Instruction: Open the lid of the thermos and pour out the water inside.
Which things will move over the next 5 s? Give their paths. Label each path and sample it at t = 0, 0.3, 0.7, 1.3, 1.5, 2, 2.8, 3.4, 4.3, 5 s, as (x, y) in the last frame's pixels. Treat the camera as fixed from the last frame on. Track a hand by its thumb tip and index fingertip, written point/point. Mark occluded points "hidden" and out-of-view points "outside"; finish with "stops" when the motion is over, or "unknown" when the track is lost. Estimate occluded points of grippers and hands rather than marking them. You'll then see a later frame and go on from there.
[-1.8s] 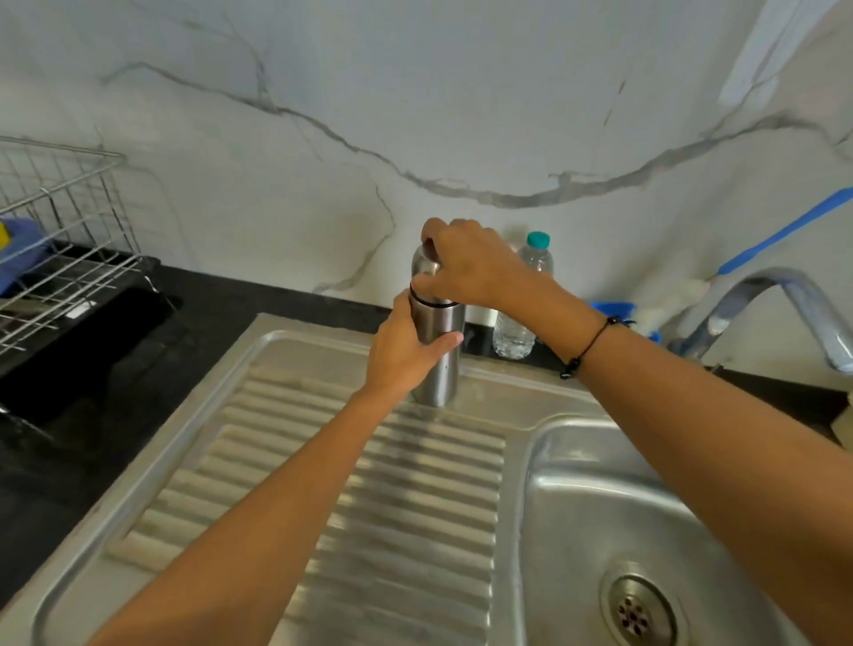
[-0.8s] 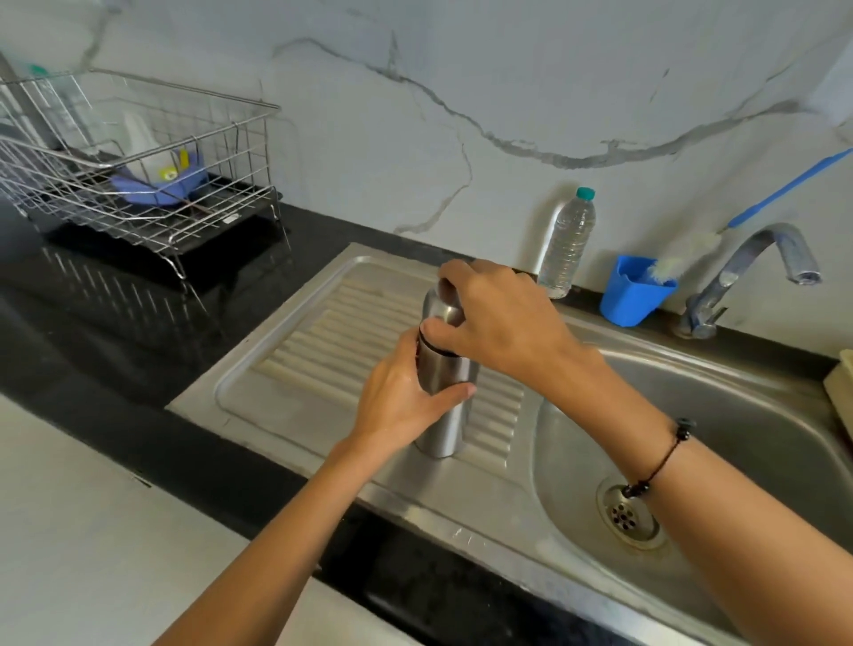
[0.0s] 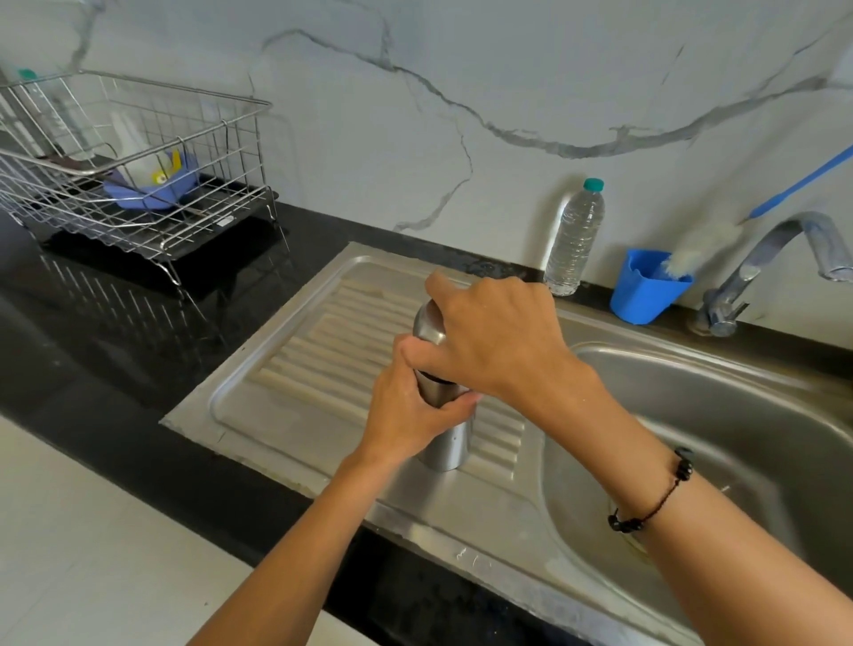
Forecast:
steel thermos cup lid: (432, 333) (437, 332) (439, 332) (442, 325) (432, 322) (419, 322) (419, 335) (412, 335) (477, 392) (455, 495)
left hand: (481, 393)/(438, 374) (481, 392)/(445, 362) (477, 389)/(443, 353) (484, 392)/(459, 325) (484, 392)/(464, 339) (479, 403)/(465, 349) (475, 408)/(460, 344) (474, 407)/(461, 347) (472, 412)/(456, 343) (474, 406)/(459, 340)
right hand: (404, 327)/(448, 305) (409, 337)/(450, 308) (412, 338)/(451, 314) (429, 337)/(418, 292) (393, 313)/(469, 314) (388, 323)/(460, 319) (414, 333)/(444, 323) (411, 353)/(398, 286) (499, 389)/(473, 358) (471, 500)/(476, 470)

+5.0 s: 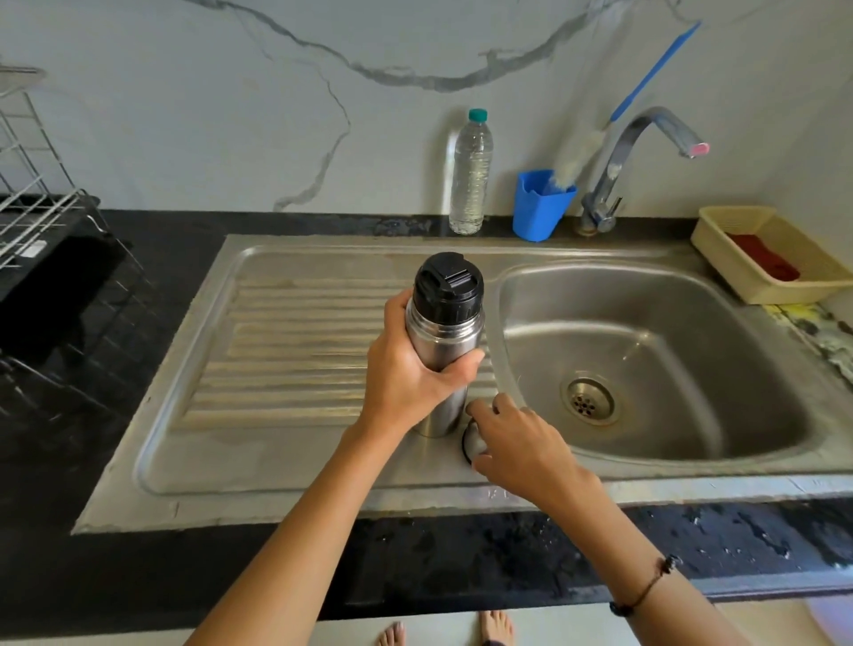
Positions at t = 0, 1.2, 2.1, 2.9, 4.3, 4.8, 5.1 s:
stainless steel thermos body: (441, 366) (436, 377) (440, 376) (439, 377) (439, 377) (436, 359) (443, 349)
steel thermos cup lid: (477, 444) (496, 441) stops
black thermos stopper: (448, 286) (434, 279) (433, 291) (441, 297) (438, 278) (487, 327) (439, 469)
right hand: (483, 443)/(476, 415) (397, 297)/(459, 273) (426, 291)/(432, 284) (459, 299)/(421, 279) (399, 297)/(396, 242) (483, 334)/(457, 316) (436, 479)/(442, 447)

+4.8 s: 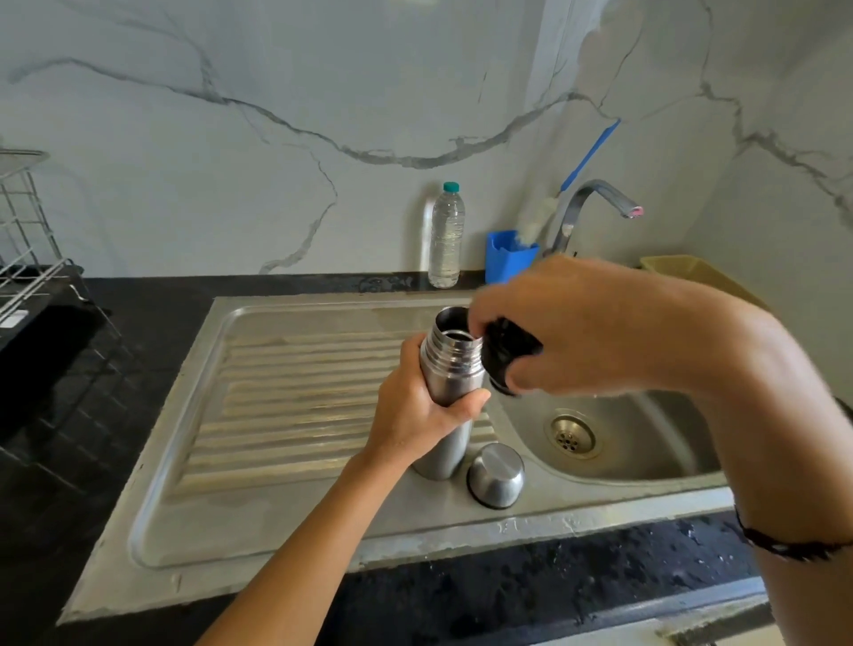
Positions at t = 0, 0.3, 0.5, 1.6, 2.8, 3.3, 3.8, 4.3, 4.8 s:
stainless steel thermos body: (446, 394) (448, 386) (451, 380) (430, 373) (590, 381) (565, 393) (559, 396) (565, 387) (567, 380)
black thermos stopper: (508, 353) (458, 500) (442, 485) (444, 482) hidden hidden hidden hidden hidden
left hand: (485, 391)/(443, 339) (479, 389)/(437, 336) (485, 389)/(439, 338) (463, 407)/(418, 348) (599, 406)/(597, 358) (573, 415)/(586, 373) (564, 420)/(583, 380) (571, 406)/(589, 369) (574, 398)/(596, 363)
right hand: (504, 359)/(479, 347) (456, 511)/(457, 479) (431, 487)/(449, 460) (535, 399)/(521, 400) (672, 448)/(675, 467) (672, 444)/(673, 468) (674, 447)/(679, 468) (674, 449)/(681, 474) (675, 451)/(686, 475)

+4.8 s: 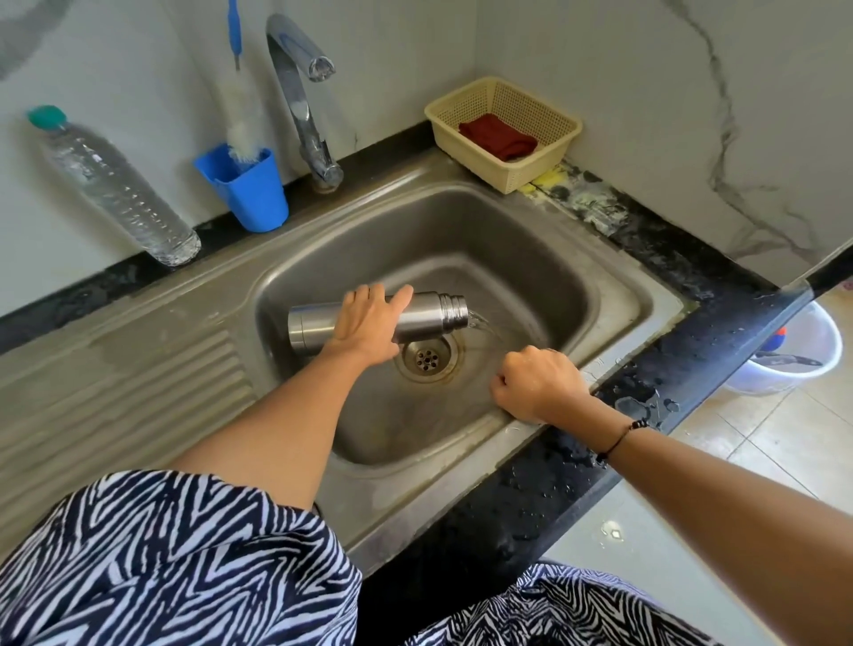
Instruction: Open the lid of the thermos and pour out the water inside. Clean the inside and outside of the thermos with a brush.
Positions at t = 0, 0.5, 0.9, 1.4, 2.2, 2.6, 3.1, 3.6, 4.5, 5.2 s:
stainless steel thermos body: (378, 321) (375, 314) (369, 313) (367, 310) (373, 290) (366, 292) (260, 287) (192, 264) (190, 243) (204, 240)
blue and white bottle brush: (237, 73) (237, 73) (237, 73) (237, 73) (237, 73) (237, 73) (237, 73) (237, 73) (227, 45) outside
left hand: (394, 339)/(405, 285) (389, 333)/(401, 280) (384, 331)/(396, 279) (378, 329)/(397, 277) (376, 305)/(418, 268) (377, 308)/(403, 252) (285, 258)/(221, 245) (77, 275)/(184, 239) (130, 191)/(173, 208) (142, 193)/(192, 207)
right hand: (498, 368)/(515, 389) (496, 367)/(517, 389) (496, 367)/(516, 387) (495, 367)/(515, 388) (495, 367)/(517, 392) (496, 370)/(515, 390) (446, 349)/(451, 352) (255, 313)/(218, 249) (222, 65)/(226, 78) outside

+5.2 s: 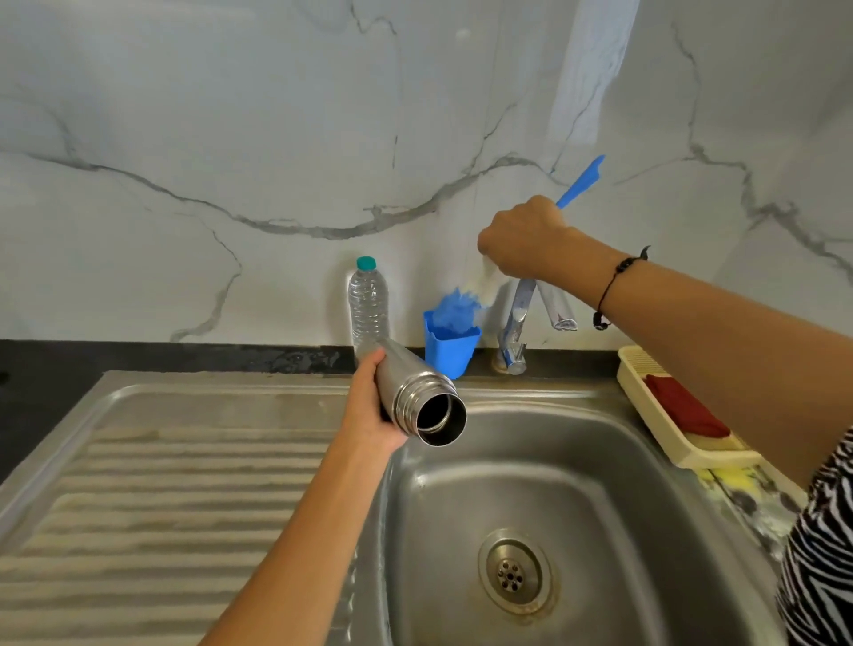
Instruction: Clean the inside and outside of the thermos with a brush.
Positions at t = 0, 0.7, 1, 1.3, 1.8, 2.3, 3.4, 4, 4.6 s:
stainless steel thermos body: (411, 392) (284, 419) (205, 481) (236, 480) (345, 420) (373, 388) (334, 378) (395, 418) (382, 472)
blue and white bottle brush: (513, 250) (491, 462) (455, 522) (508, 532) (585, 505) (556, 471) (508, 476) (502, 510) (523, 575)
left hand: (395, 346)/(416, 364) (261, 382)/(249, 411) (169, 457)/(129, 531) (220, 456)/(163, 532) (356, 390)/(269, 443) (384, 362)/(302, 384) (338, 354)/(262, 372) (409, 391)/(391, 397) (374, 448)/(397, 445)
right hand: (514, 235)/(520, 251) (502, 453)/(482, 425) (480, 524)/(451, 513) (529, 538)/(503, 505) (610, 508)/(568, 470) (549, 460)/(562, 450) (559, 520)/(572, 529) (521, 528)/(530, 567) (551, 591)/(594, 635)

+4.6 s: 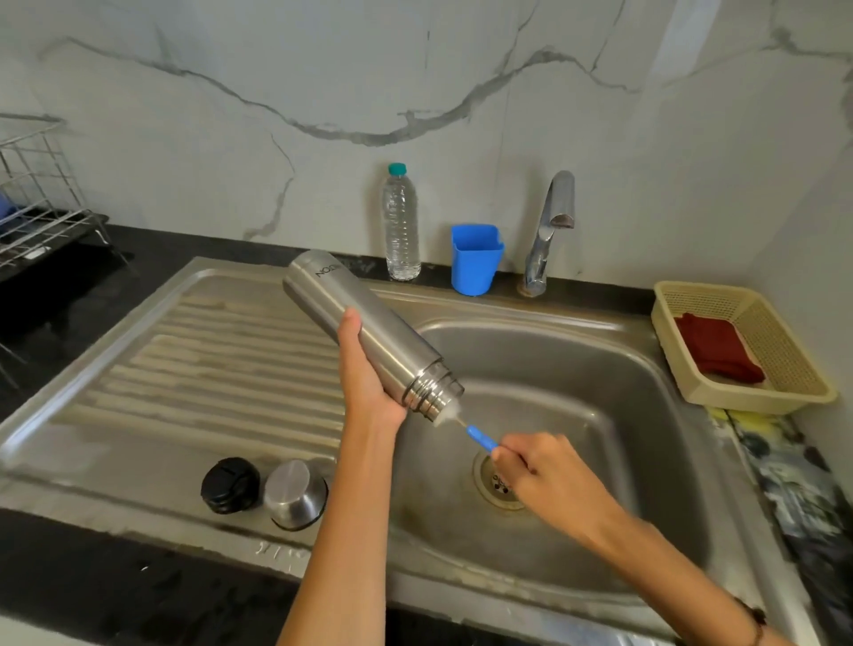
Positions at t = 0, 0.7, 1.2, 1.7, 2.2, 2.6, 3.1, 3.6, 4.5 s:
stainless steel thermos body: (372, 336) (377, 344) (382, 335) (373, 334) (379, 334) (383, 334) (377, 336) (390, 340) (385, 311)
blue and white bottle brush: (472, 430) (472, 431) (475, 413) (480, 407) (478, 417) (480, 427) (474, 422) (481, 423) (459, 406)
left hand: (363, 310)/(392, 321) (370, 312)/(383, 329) (382, 310)/(379, 327) (373, 308)/(372, 327) (369, 306)/(381, 325) (374, 314)/(397, 321) (369, 311)/(390, 322) (381, 317)/(390, 331) (371, 301)/(424, 301)
right hand: (494, 448)/(518, 481) (492, 435)/(498, 450) (512, 472)/(517, 471) (500, 424)/(513, 445) (501, 439)/(500, 472) (503, 450)/(504, 489) (493, 429)/(513, 473) (517, 488)/(532, 483) (473, 425)/(465, 458)

